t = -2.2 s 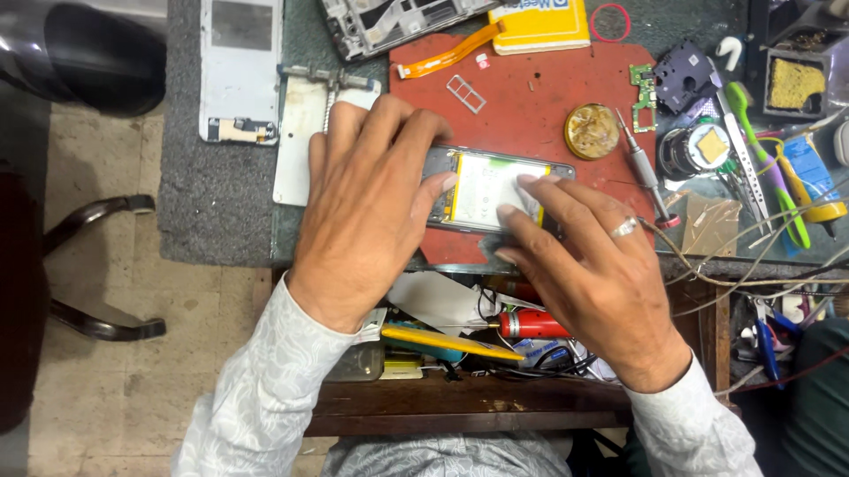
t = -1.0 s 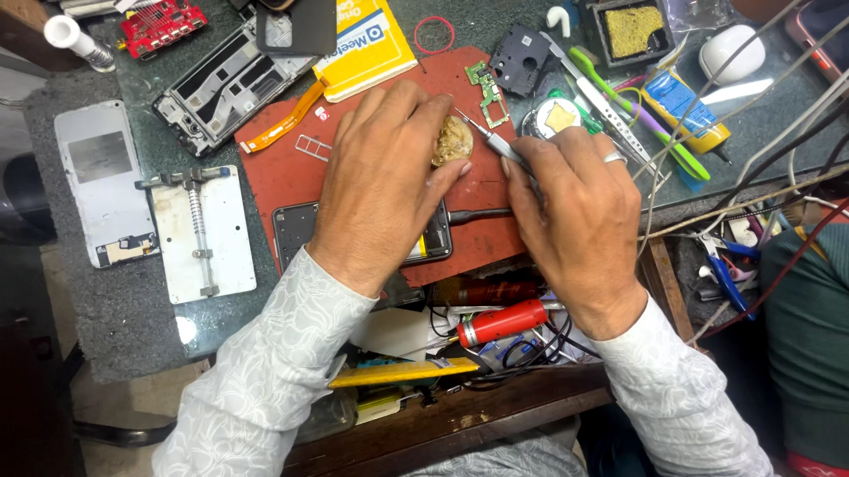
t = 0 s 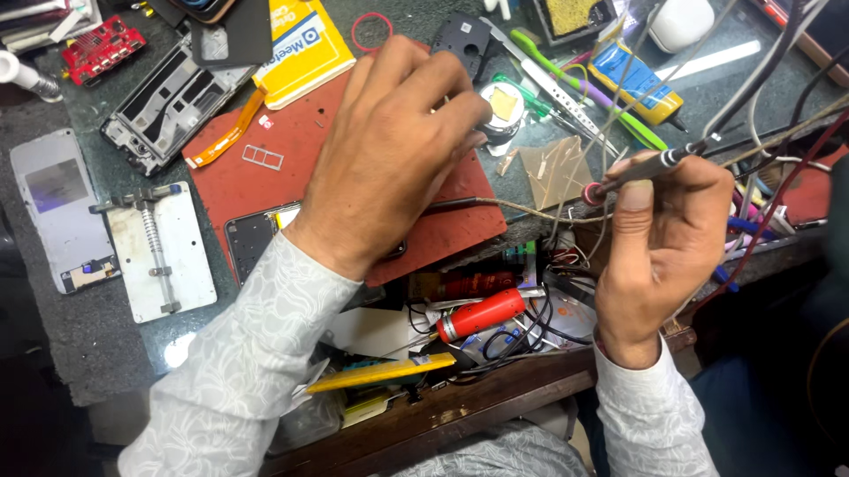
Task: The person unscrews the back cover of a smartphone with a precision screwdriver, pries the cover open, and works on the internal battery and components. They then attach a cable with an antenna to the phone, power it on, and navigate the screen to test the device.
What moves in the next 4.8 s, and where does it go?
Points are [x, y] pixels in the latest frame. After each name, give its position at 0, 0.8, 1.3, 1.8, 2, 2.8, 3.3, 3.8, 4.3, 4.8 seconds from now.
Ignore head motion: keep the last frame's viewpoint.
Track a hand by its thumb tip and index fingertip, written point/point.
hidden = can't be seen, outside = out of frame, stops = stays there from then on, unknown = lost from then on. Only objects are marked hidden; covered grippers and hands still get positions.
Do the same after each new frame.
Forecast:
silver precision screwdriver with red cap: [647, 167] [632, 175] [615, 171] [451, 156] [429, 147] [407, 219] [386, 242] [309, 212] [278, 213] [271, 215]
left hand: [472, 141]/[468, 123] [493, 128]/[485, 124] [445, 97]/[429, 88] [306, 186]/[282, 186] [292, 216]/[263, 216] [332, 270]/[295, 258] [323, 284]/[292, 257] [24, 308]/[24, 254] outside/[20, 280] outside/[39, 281]
right hand: [631, 186]/[656, 177] [619, 189]/[640, 184] [604, 190]/[621, 183] [487, 166]/[495, 141] [464, 154]/[461, 137] [423, 201]/[469, 166] [408, 232]/[451, 208] [329, 200]/[350, 157] [308, 197]/[278, 155] [302, 202]/[267, 163]

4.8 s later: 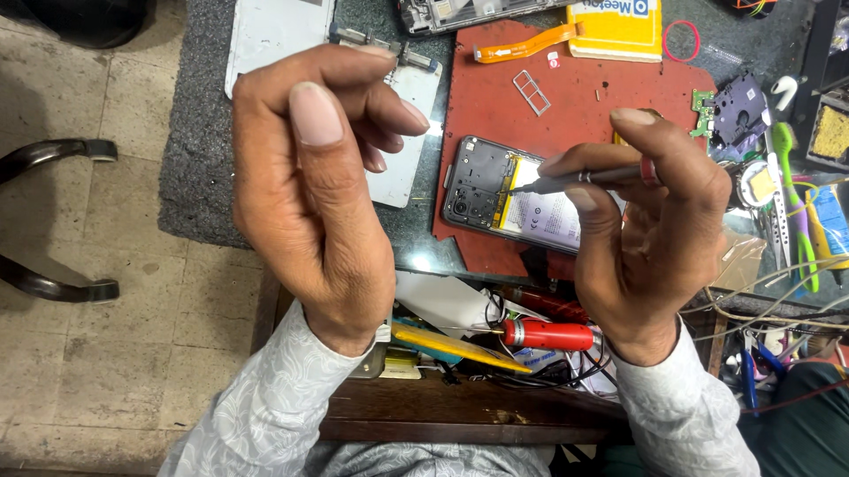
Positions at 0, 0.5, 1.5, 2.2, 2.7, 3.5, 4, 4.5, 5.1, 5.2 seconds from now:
silver precision screwdriver with red cap: [570, 179] [561, 186] [556, 185] outside outside outside outside outside outside outside
left hand: [312, 128]/[363, 112] [328, 110]/[372, 97] [343, 114]/[385, 104] [587, 192]/[578, 182] [759, 243]/[786, 227] [731, 208]/[787, 189] [708, 223]/[783, 193] [731, 218]/[803, 170] [734, 169]/[716, 158] [734, 165]/[718, 154]
right hand: [583, 179]/[641, 137] [573, 180]/[591, 136] [563, 181]/[567, 141] outside outside outside outside outside [827, 262]/[842, 218] [826, 257]/[839, 217]

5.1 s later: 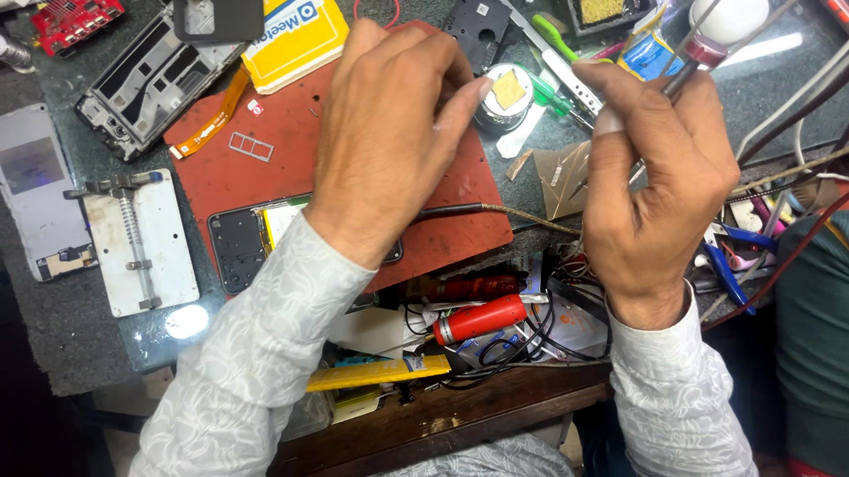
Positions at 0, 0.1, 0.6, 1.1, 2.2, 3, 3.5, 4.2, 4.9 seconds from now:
silver precision screwdriver with red cap: [663, 103] [665, 100] [676, 107] [496, 232] [469, 244] [421, 171] [411, 174] [381, 197] [394, 196]
left hand: [482, 87]/[456, 88] [483, 82]/[457, 82] [442, 40]/[429, 48] [372, 268]/[363, 260] [375, 291]/[360, 277] [301, 247]/[287, 234] [308, 245]/[292, 233] [311, 244]/[301, 232] [318, 246]/[308, 234]
right hand: [626, 132]/[594, 83] [624, 127]/[594, 82] [652, 109]/[654, 55] [484, 231]/[570, 149] [476, 241]/[526, 212] [415, 176]/[428, 120] [407, 177]/[413, 124] [391, 176]/[363, 136] [397, 178]/[369, 148]

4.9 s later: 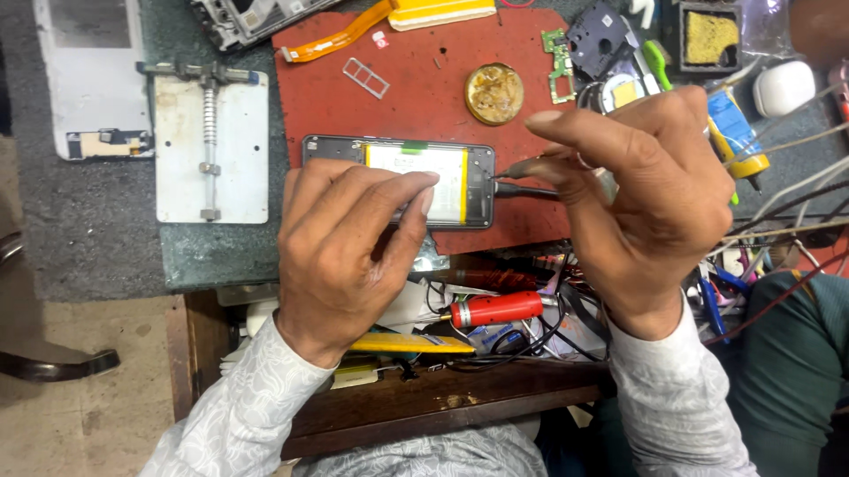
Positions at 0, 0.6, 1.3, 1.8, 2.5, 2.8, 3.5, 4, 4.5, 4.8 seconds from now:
silver precision screwdriver with red cap: [547, 164] [590, 137] [746, 145] [682, 151] [689, 159] [671, 155] [659, 146] [699, 148] [673, 153] [697, 140]
left hand: [424, 197]/[427, 182] [417, 199]/[424, 181] [609, 163]/[633, 119] [590, 143]/[613, 115] [583, 128]/[611, 100] [590, 134]/[611, 106] [591, 112]/[607, 89] [600, 120]/[616, 96] [601, 129]/[622, 105] [622, 138]/[641, 106]
right hand: [544, 150]/[556, 112] [595, 141]/[649, 79] [716, 138]/[725, 102] [632, 148]/[661, 119] [637, 146]/[669, 118] [623, 138]/[650, 118] [596, 131]/[635, 105] [662, 120]/[666, 105] [630, 129]/[647, 118] [662, 123]/[663, 128]

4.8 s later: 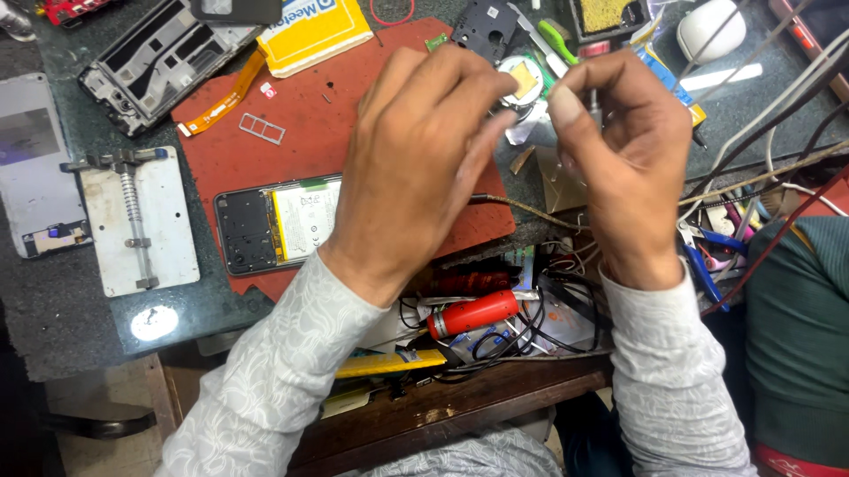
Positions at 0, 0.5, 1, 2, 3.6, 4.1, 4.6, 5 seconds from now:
silver precision screwdriver with red cap: [596, 109] [545, 165] [533, 126] [529, 131] [536, 133] [532, 136] [532, 127] [488, 167]
left hand: [501, 128]/[502, 94] [494, 145]/[481, 121] [392, 80]/[380, 72] [363, 220]/[350, 204] unknown
right hand: [555, 101]/[561, 104] [529, 126]/[520, 135] [533, 119]/[549, 47] [531, 130]/[565, 53] [543, 117]/[585, 50] [540, 121]/[580, 55] [542, 123]/[602, 36] [493, 165]/[535, 94]

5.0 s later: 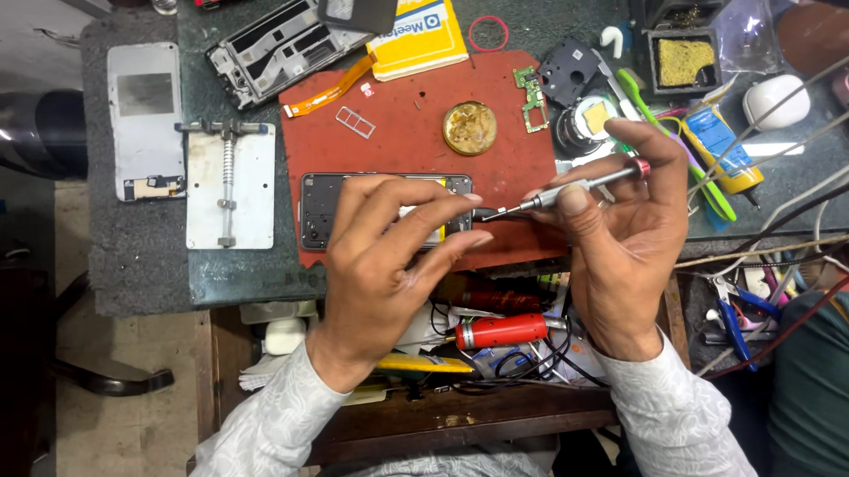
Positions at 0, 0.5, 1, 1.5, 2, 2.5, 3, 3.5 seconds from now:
silver precision screwdriver with red cap: [560, 195] [553, 201] [551, 209] [547, 220] [540, 216] [535, 217] [542, 212] [544, 212]
left hand: [481, 237]/[470, 197] [470, 237]/[469, 219] [462, 237]/[457, 226] [457, 239]/[452, 229] [453, 238]/[445, 226] [460, 236]/[446, 217] [451, 239]/[444, 225] [452, 239]/[446, 225]
right hand: [568, 193]/[614, 138] [554, 198]/[607, 145] [549, 210]/[609, 155] [544, 217]/[605, 183] [541, 213]/[592, 197] [536, 218]/[593, 188] [543, 209]/[599, 176] [553, 208]/[612, 174]

